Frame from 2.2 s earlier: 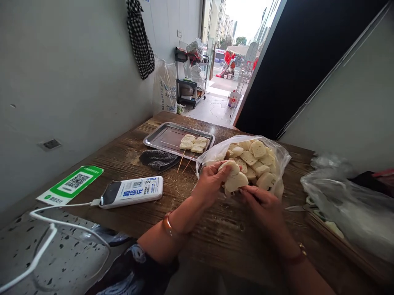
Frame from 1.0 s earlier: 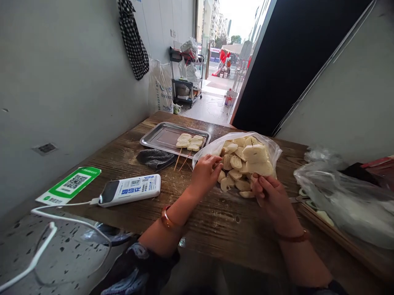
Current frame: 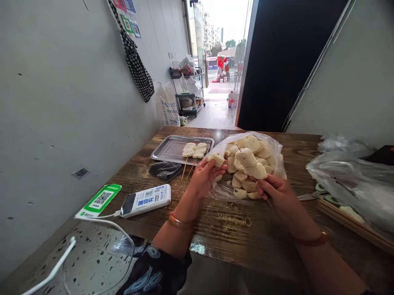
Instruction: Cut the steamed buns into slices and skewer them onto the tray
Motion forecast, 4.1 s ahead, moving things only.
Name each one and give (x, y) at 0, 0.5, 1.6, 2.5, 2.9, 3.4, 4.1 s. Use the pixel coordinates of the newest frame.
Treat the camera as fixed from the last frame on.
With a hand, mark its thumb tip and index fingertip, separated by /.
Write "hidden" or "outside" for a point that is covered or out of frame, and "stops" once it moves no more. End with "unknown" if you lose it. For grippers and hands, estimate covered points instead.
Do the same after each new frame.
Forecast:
bamboo skewer with bun slices: (251, 164) (236, 173) (234, 176) (234, 177) (234, 177) (234, 177) (228, 173)
steamed bun slice: (216, 160) (215, 158) (214, 161) (220, 164) (222, 166) (224, 167) (218, 163)
left hand: (218, 159)/(219, 158) (211, 159)/(215, 152) (215, 160)/(215, 155) (223, 163)/(222, 158) (224, 165)/(226, 160) (224, 166)/(230, 160) (211, 156)/(216, 155)
right hand: (256, 179)/(255, 185) (246, 185)/(243, 184) (245, 187)/(241, 187) (245, 187)/(241, 189) (244, 187)/(243, 191) (243, 187)/(244, 193) (241, 189)/(236, 186)

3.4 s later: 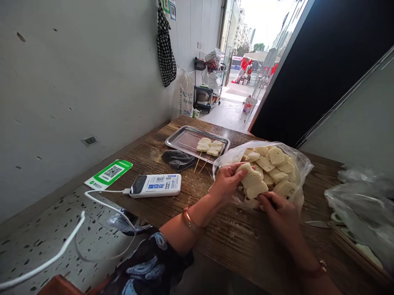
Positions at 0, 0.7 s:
bamboo skewer with bun slices: (254, 184) (246, 178)
steamed bun slice: (244, 170) (236, 165)
left hand: (251, 170)/(254, 165) (236, 156)/(237, 156)
right hand: (260, 196)/(258, 202) (258, 197)/(251, 193)

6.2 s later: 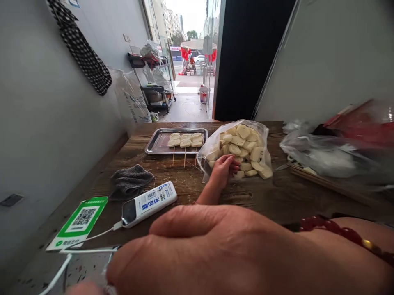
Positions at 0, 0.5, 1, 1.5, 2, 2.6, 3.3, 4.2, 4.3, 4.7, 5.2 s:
thin bamboo skewer: hidden hidden hidden hidden hidden (286, 142) (233, 163) (280, 149) (279, 151) (271, 153) (244, 155)
left hand: (233, 156)/(234, 158) (238, 155)/(236, 156) (237, 153)/(234, 154) (235, 154)/(233, 156) (234, 154)/(232, 157) (233, 153)/(231, 155) (225, 150)/(223, 152) (235, 150)/(232, 154) (234, 148)/(231, 153) (239, 145)/(230, 147) (236, 147)/(231, 144)

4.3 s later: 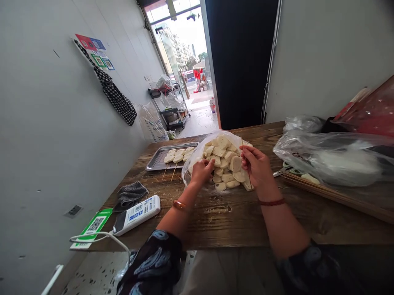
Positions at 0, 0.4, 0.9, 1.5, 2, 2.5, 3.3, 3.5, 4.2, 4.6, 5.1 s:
thin bamboo skewer: (247, 163) (239, 165) (215, 169) (212, 172) (212, 172) (212, 172) (211, 176) (212, 175) (216, 178) (217, 178) (209, 174)
steamed bun slice: (212, 161) (213, 160) (206, 163) (204, 166) (203, 166) (204, 166) (203, 170) (203, 170) (204, 173) (204, 173) (194, 166)
left hand: (216, 160)/(213, 166) (215, 158)/(209, 161) (206, 162)/(205, 158) (204, 166)/(204, 163) (204, 166)/(205, 163) (204, 167)/(206, 162) (196, 164)/(204, 161) (200, 168)/(208, 165) (202, 171)/(214, 170) (202, 172)/(214, 170) (193, 165)/(201, 164)
right hand: (242, 150)/(241, 148) (233, 155)/(230, 154) (215, 173)/(210, 169) (214, 178)/(208, 172) (212, 178)/(207, 172) (213, 177)/(208, 172) (212, 178)/(209, 178) (211, 179)/(210, 180) (214, 179)/(218, 184) (214, 179)/(218, 183) (213, 178)/(211, 179)

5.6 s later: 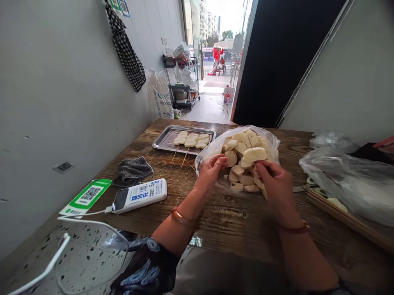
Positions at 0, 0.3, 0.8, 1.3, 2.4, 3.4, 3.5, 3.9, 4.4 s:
thin bamboo skewer: (256, 164) (258, 161) (256, 161) (239, 172) (235, 174) stops
steamed bun slice: (255, 155) (256, 152) (254, 153) (235, 168) (231, 170) stops
steamed bun slice: (230, 158) (230, 158) (231, 158) (213, 149) (213, 152) (215, 152) (215, 153) (218, 155) (215, 158)
left hand: (227, 158)/(227, 156) (232, 162)/(227, 154) (231, 161)/(232, 158) (216, 151)/(210, 147) (213, 151)/(211, 151) (217, 153)/(212, 151) (217, 153)/(213, 151) (221, 156)/(216, 153) (208, 150)/(216, 151)
right hand: (255, 165)/(252, 164) (259, 161)/(255, 161) (257, 162)/(250, 161) (241, 173)/(236, 175) (235, 177)/(233, 179) (235, 177)/(233, 179) stops

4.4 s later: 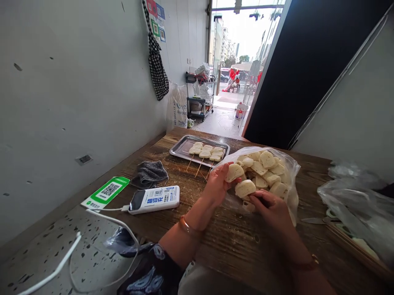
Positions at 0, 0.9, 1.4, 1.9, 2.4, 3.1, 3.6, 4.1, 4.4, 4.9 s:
thin bamboo skewer: (249, 193) (253, 194) (254, 194) (253, 194) (245, 192) (252, 185) (269, 178) (265, 178) (256, 183) (249, 189)
steamed bun slice: (245, 188) (249, 190) (249, 190) (249, 191) (242, 188) (251, 183) (269, 176) (264, 177) (256, 182) (249, 189)
steamed bun slice: (235, 172) (239, 177) (240, 178) (241, 180) (236, 176) (245, 172) (266, 164) (260, 165) (249, 171) (240, 179)
steamed bun slice: hidden hidden hidden hidden hidden hidden (232, 175) (231, 167) (228, 166) (224, 167)
left hand: (229, 164)/(235, 165) (238, 173)/(243, 170) (242, 175)/(244, 171) (242, 176)/(247, 173) (238, 171)/(241, 171) (236, 168)/(237, 165) (235, 182)/(235, 173) (230, 168)/(225, 164) (230, 169)/(224, 161) (226, 164)/(216, 160)
right hand: (249, 196)/(246, 199) (252, 195)/(252, 200) (252, 195)/(251, 200) (251, 196)/(250, 200) (245, 198)/(243, 197) (256, 190)/(252, 191) (271, 183)/(266, 182) (269, 185)/(262, 186) (259, 189)/(254, 190) (252, 195)/(248, 197)

